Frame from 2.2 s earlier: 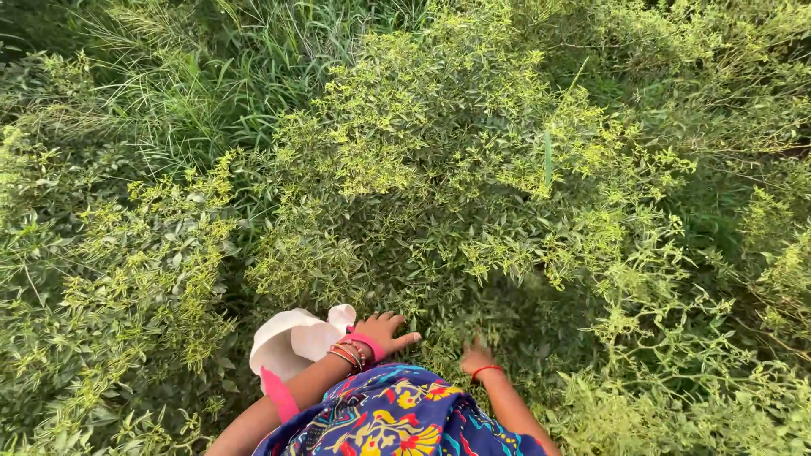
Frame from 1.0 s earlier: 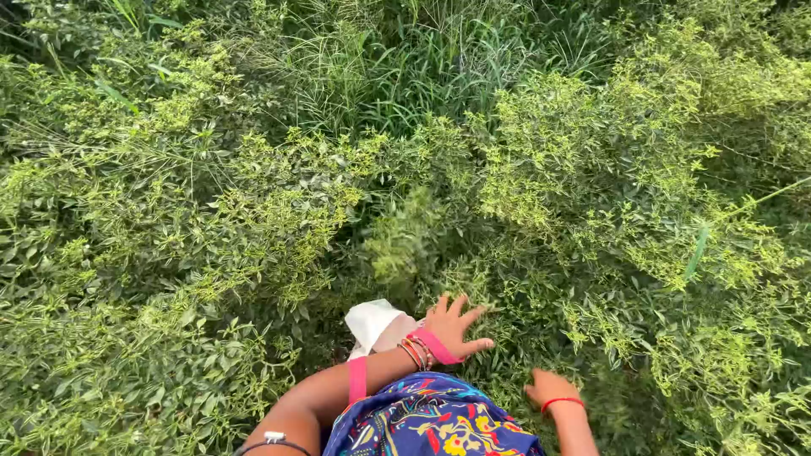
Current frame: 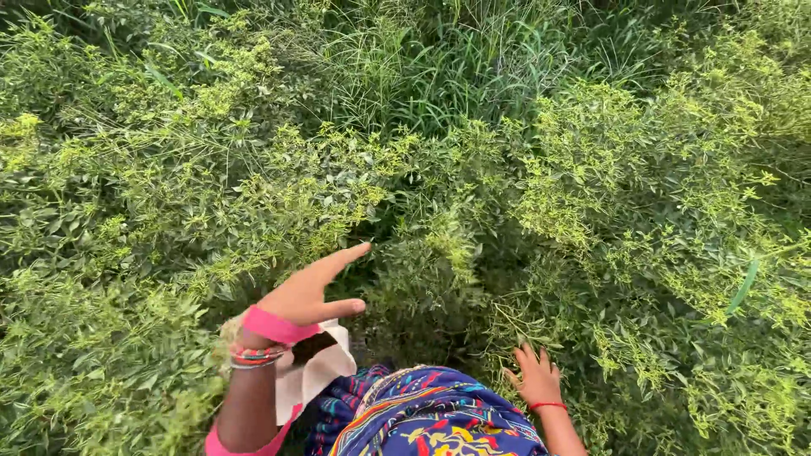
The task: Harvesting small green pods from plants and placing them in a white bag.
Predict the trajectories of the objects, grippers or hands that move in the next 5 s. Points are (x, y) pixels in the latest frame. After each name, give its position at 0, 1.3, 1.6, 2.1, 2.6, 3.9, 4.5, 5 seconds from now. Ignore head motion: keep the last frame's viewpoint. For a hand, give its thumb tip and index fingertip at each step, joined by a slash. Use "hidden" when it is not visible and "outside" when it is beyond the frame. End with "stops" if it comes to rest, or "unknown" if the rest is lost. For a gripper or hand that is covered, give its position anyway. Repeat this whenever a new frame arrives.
white bag with pink handles: (310, 367) (340, 355) (331, 360) (329, 361) (326, 362) (348, 358) (349, 353) (343, 356)
left hand: (363, 308)/(366, 245) (460, 353)/(469, 342) (417, 313)/(419, 298) (402, 307)/(404, 295) (403, 326)/(395, 311) (376, 276)/(383, 270) (350, 269)/(356, 262) (346, 289)/(359, 286)
right hand: (504, 372)/(515, 348) (445, 342)/(439, 318) (492, 369)/(493, 349) (494, 383)/(493, 363) (492, 385)/(492, 366) (487, 384)/(488, 367) (488, 384)/(486, 366) (386, 354)/(372, 341)

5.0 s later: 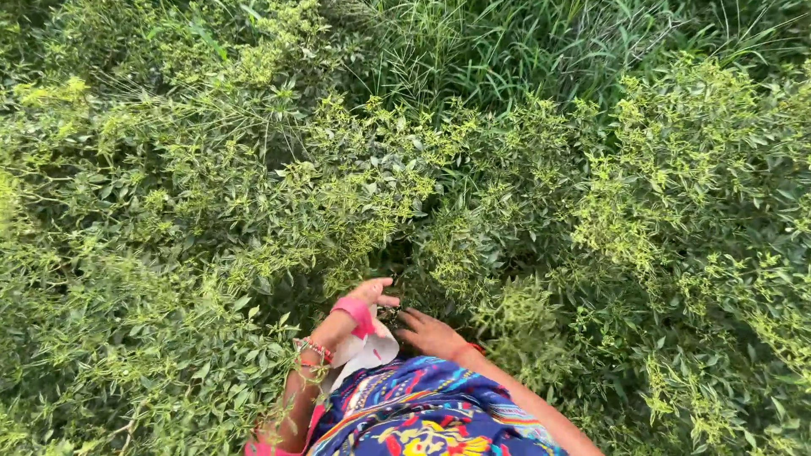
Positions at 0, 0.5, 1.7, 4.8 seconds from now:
white bag with pink handles: (365, 351) (361, 336) (381, 337) outside
left hand: (374, 283)/(389, 278) (392, 282)/(395, 273) (485, 389)/(510, 352) (513, 26)/(532, 45)
right hand: (411, 348)/(398, 332) (517, 274)/(502, 257) (547, 343)/(554, 319) unknown

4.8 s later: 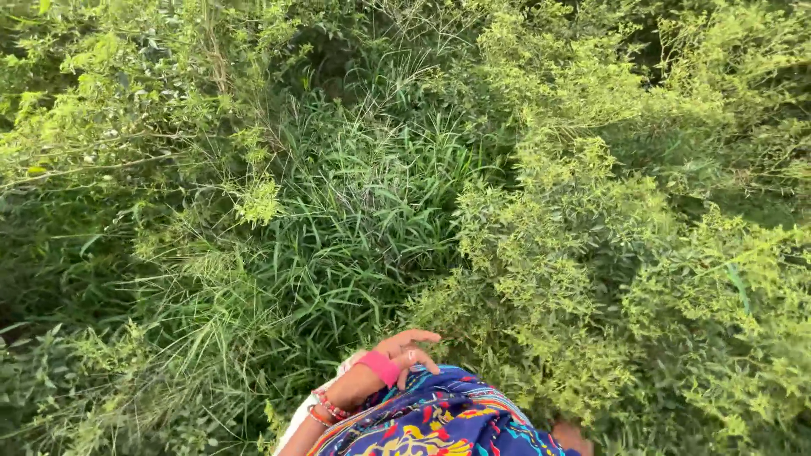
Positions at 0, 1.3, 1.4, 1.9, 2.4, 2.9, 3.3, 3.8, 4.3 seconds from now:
white bag with pink handles: (310, 412) (346, 398) (348, 390) (353, 383) (385, 335) (389, 344) (390, 340) (389, 330) (407, 317)
left hand: (420, 352)/(436, 338) (455, 384)/(463, 341) (458, 371)/(459, 324) (472, 368)/(473, 324) (519, 406)/(537, 365) (510, 393)/(528, 347) (511, 394)/(528, 349) (517, 330)/(528, 319) (547, 327)/(566, 308)

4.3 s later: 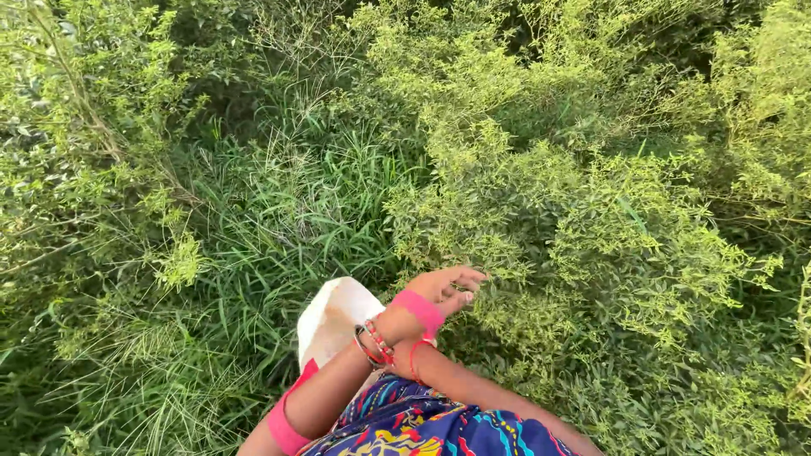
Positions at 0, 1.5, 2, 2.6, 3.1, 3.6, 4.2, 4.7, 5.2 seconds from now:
white bag with pink handles: (340, 329) (242, 451) outside (246, 442) (240, 455) (256, 430) (285, 433) (295, 429) (293, 428)
left hand: (467, 298)/(480, 276) (351, 382)/(348, 337) (356, 396)/(355, 351) (365, 391)/(363, 344) (365, 403)/(364, 356) (386, 404)/(389, 353) (399, 408)/(397, 358) (399, 406)/(392, 357) (398, 402)/(389, 357)
right hand: (377, 361)/(368, 353) (491, 441)/(496, 400) (418, 381)/(414, 366) (521, 392)/(504, 351) (479, 372)/(462, 346) (495, 358)/(506, 343) (471, 362)/(467, 356) (480, 346)/(475, 343) (478, 344)/(472, 348)

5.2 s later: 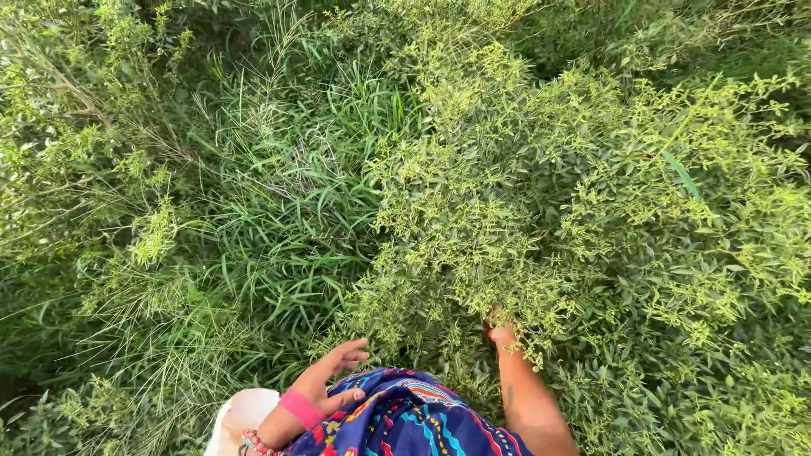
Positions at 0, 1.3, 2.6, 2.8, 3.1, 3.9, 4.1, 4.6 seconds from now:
white bag with pink handles: (245, 423) (222, 408) outside (163, 455) outside outside outside outside
left hand: (365, 395)/(364, 341) (300, 308)/(318, 299) (243, 353)/(247, 336) (244, 356)/(248, 336) (228, 367)/(231, 346) (226, 409)/(235, 385) (220, 406)/(235, 381) (226, 399)/(241, 372)
right hand: (497, 301)/(492, 303) (369, 353)/(365, 334) (514, 397)/(513, 356) (510, 411)/(524, 371) (501, 398)/(505, 364) (446, 296)/(414, 268) (484, 303)/(468, 265) (502, 321)/(489, 281)

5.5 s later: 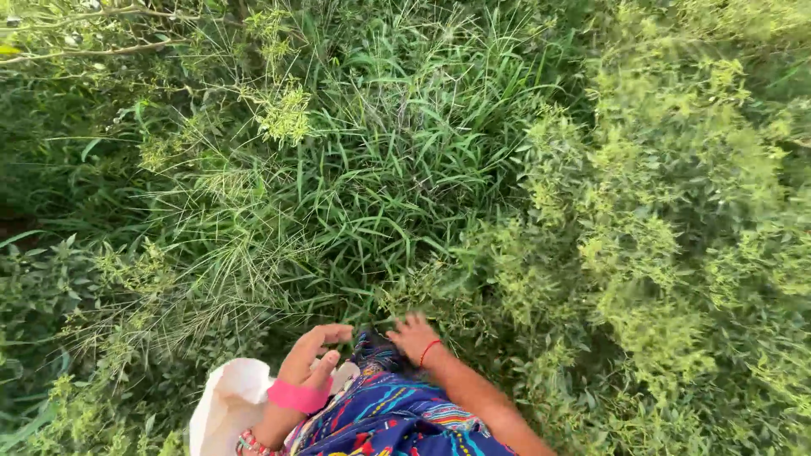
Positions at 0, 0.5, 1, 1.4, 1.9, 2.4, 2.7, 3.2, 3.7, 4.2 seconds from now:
white bag with pink handles: (236, 408) (268, 384) (264, 395) (257, 394) (273, 358) (402, 327) (529, 301) (506, 250) (441, 253) (432, 259)
left hand: (339, 353)/(346, 328) (381, 331)/(390, 307) (381, 337)/(392, 313) (364, 332)/(375, 307) (399, 332)/(407, 301) (559, 333)/(573, 317) (710, 317)/(744, 294) (629, 265)/(646, 235) (534, 289)/(530, 272) (524, 287)/(519, 275)
right hand: (406, 340)/(392, 330) (552, 301)/(551, 294) (584, 325)/(589, 309) (580, 331)/(586, 316) (489, 352)/(486, 327) (697, 338)/(710, 316) (612, 336)/(612, 314) (610, 341)/(600, 320) (667, 293)/(670, 266) (577, 235)/(586, 207)

